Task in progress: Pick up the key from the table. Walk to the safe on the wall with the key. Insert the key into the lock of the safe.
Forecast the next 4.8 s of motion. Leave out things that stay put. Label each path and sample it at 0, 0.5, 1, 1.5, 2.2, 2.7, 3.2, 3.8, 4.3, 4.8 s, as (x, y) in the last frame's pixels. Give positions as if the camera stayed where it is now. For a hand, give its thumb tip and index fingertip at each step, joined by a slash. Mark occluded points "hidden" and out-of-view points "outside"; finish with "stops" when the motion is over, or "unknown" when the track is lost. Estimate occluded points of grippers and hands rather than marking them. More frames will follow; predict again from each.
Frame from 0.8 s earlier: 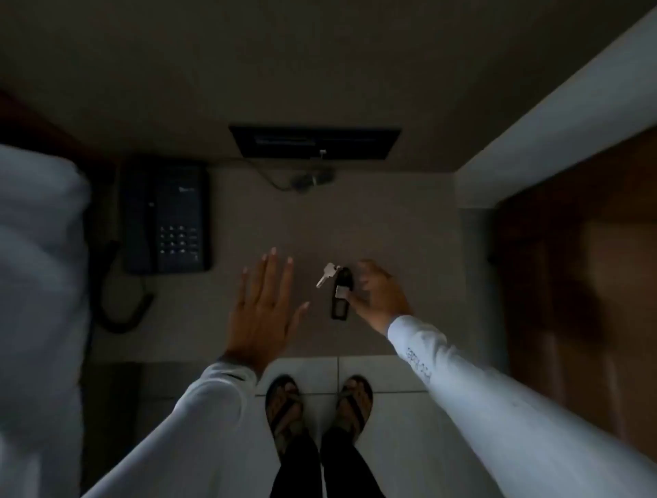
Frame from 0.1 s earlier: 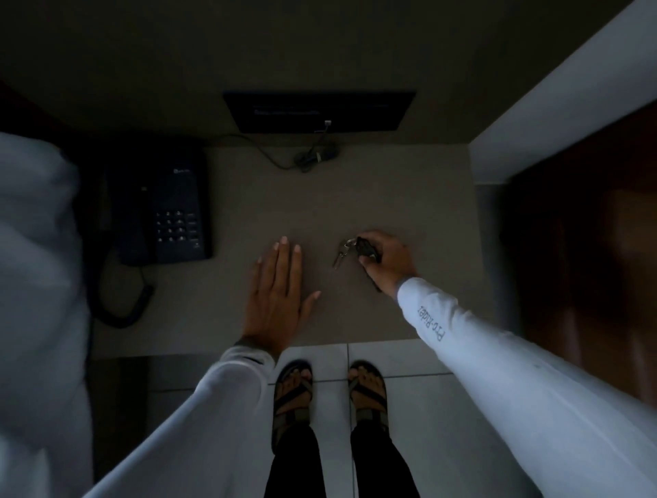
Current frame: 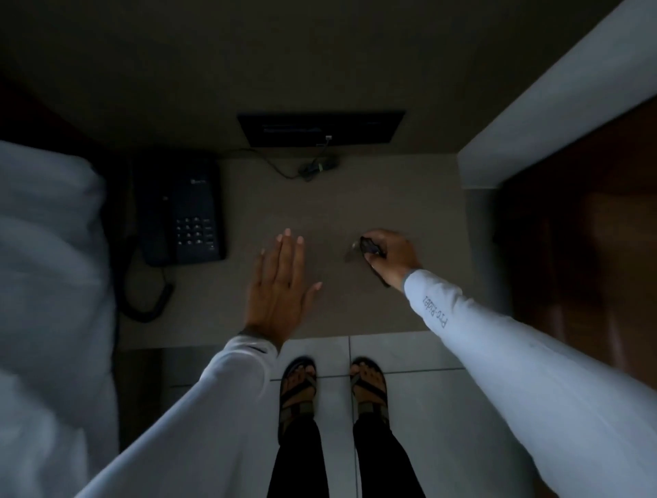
key with black key tag: (370, 249) outside hidden hidden hidden hidden hidden hidden hidden hidden
right hand: (369, 257)/(361, 241) outside unknown

